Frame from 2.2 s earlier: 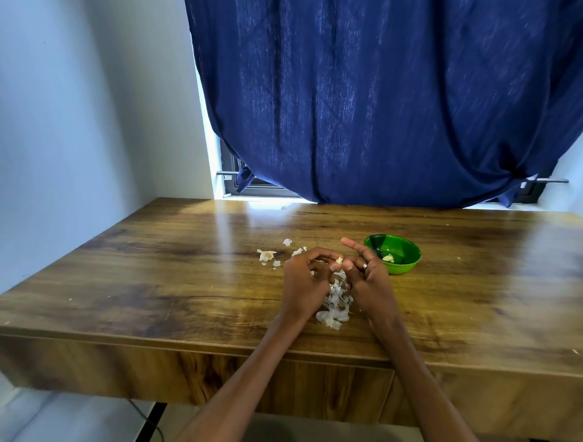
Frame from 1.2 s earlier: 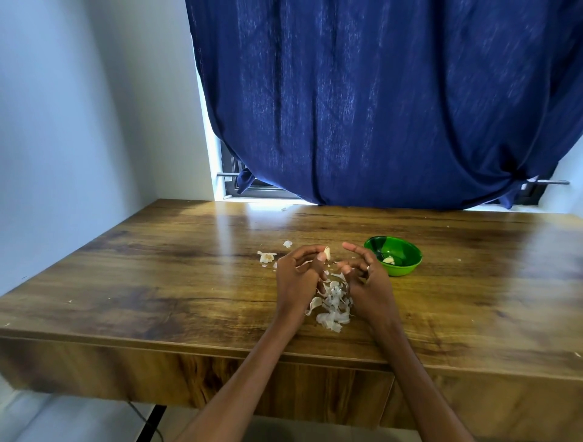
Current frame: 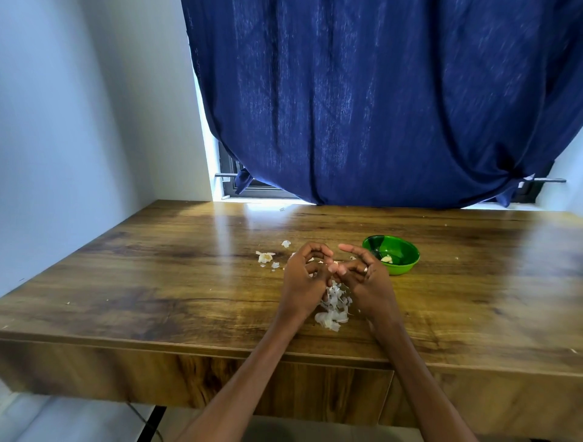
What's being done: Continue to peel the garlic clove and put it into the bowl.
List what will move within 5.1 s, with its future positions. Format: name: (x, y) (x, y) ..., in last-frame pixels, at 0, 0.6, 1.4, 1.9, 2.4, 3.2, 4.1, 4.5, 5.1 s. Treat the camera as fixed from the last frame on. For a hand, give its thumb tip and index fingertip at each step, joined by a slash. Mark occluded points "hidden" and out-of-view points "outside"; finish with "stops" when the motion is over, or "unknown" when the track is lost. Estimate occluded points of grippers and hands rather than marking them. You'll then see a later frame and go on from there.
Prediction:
left hand: (335, 263)/(331, 257) (336, 265)/(331, 248) (326, 274)/(331, 252) (314, 275)/(328, 261) (309, 276)/(325, 259) (315, 265)/(322, 261) (310, 268)/(322, 256) (326, 263)/(329, 253) (324, 264)/(327, 254)

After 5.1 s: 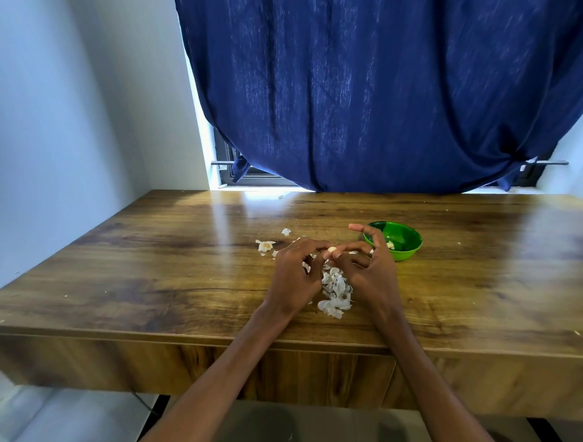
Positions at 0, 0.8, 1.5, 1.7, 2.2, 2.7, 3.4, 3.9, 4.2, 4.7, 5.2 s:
left hand: (325, 251)/(329, 242) (321, 257)/(330, 235) (326, 254)/(327, 244) (323, 251)/(323, 249) (324, 253)/(320, 252) (324, 253)/(325, 247) stops

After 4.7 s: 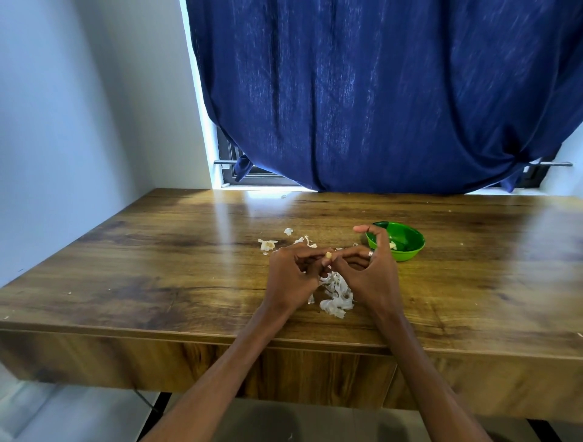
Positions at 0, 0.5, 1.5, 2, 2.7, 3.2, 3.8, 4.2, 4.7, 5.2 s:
small garlic clove: (328, 255) (329, 255) (329, 258) (322, 252) (317, 249) (322, 252) (333, 236) (342, 242) (342, 245) (342, 248)
left hand: (324, 258)/(327, 247) (324, 261)/(329, 245) (321, 263)/(328, 250) (321, 257)/(319, 251) (319, 253)/(319, 246) (329, 257)/(320, 246) (335, 240)/(329, 231) (343, 241)/(340, 230) (346, 243)/(343, 236) (334, 245)/(338, 234)
right hand: (331, 258)/(354, 230) (332, 259)/(353, 226) (328, 263)/(355, 234) (336, 254)/(362, 225) (388, 215)/(411, 189) (358, 223)/(374, 188) (346, 227)/(354, 201) (343, 243)/(352, 227) (339, 248)/(344, 234) (348, 251)/(348, 237)

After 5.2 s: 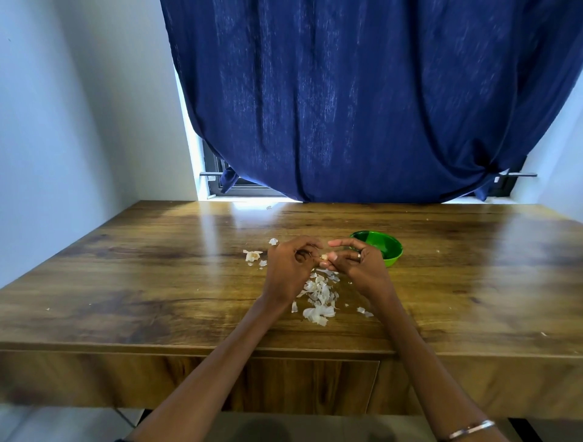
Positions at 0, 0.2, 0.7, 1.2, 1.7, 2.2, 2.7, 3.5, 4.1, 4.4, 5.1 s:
left hand: (317, 255)/(319, 244) (316, 257)/(317, 252) (315, 260)/(317, 259) (320, 255)/(319, 251) (312, 254)/(314, 233) (320, 259)/(311, 245) (325, 261)/(314, 238) (327, 265)/(308, 235) (325, 264)/(301, 246) (323, 262)/(301, 249) (322, 269)/(305, 249)
right hand: (330, 260)/(329, 247) (328, 258)/(330, 244) (326, 260)/(329, 244) (331, 256)/(338, 240) (323, 264)/(337, 235) (325, 262)/(334, 236) (328, 263)/(339, 235) (323, 265)/(335, 231) (320, 266)/(337, 228) (324, 265)/(337, 227) (316, 274)/(328, 228)

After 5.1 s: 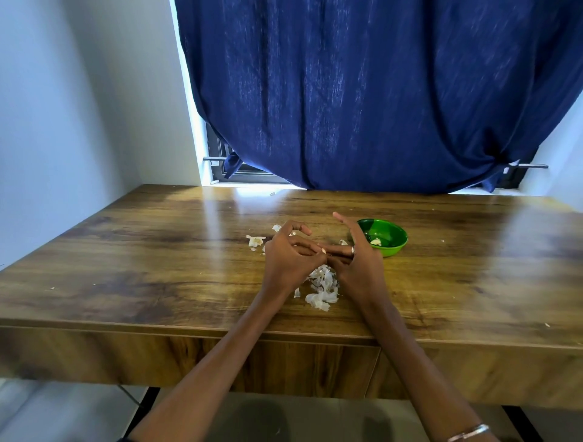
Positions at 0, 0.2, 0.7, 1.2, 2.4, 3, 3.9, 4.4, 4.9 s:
small garlic clove: (323, 251) (324, 252) (322, 252) (324, 251) (327, 245) (324, 247) (333, 241) (346, 229) (379, 239)
left hand: (326, 256)/(309, 235) (325, 258)/(308, 236) (321, 257)/(304, 243) (323, 255)/(307, 236) (329, 253)/(313, 233) (321, 249)/(307, 236) (313, 245)/(310, 239) (290, 255)/(311, 248) (274, 221)/(289, 230)
right hand: (319, 260)/(333, 214) (321, 260)/(337, 210) (316, 257)/(340, 208) (318, 258)/(346, 208) (325, 252)/(354, 210) (324, 255)/(346, 214) (331, 247)/(341, 225) (349, 236)/(356, 215) (378, 222)/(374, 203)

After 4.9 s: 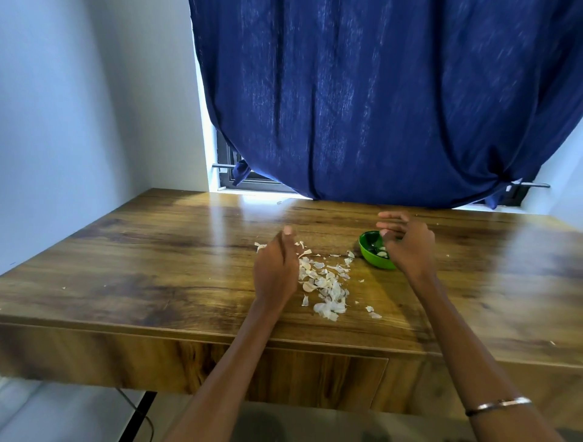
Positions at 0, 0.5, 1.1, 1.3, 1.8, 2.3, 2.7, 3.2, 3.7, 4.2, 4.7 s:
garlic clove with papery skin: hidden (292, 266) (296, 264) (297, 264) (309, 252) (313, 256) (321, 254) (321, 261) (315, 262) (317, 259) (323, 262)
left hand: (285, 230)/(298, 240) (271, 271)/(292, 251) (276, 270)/(295, 257) (278, 270)/(297, 261) (314, 257)/(307, 247) (308, 256)/(307, 248) (299, 268)/(305, 245) (313, 258)/(317, 250) (311, 258)/(304, 237) (313, 259)/(310, 238) (311, 259)/(319, 239)
right hand: (386, 235)/(382, 216) (304, 289)/(297, 278) (307, 282)/(299, 270) (308, 281)/(298, 270) (310, 253)/(316, 238) (315, 255)/(325, 239) (325, 255)/(323, 244) (323, 257)/(318, 254) (312, 267)/(318, 244) (312, 263)/(324, 239) (321, 257)/(337, 239)

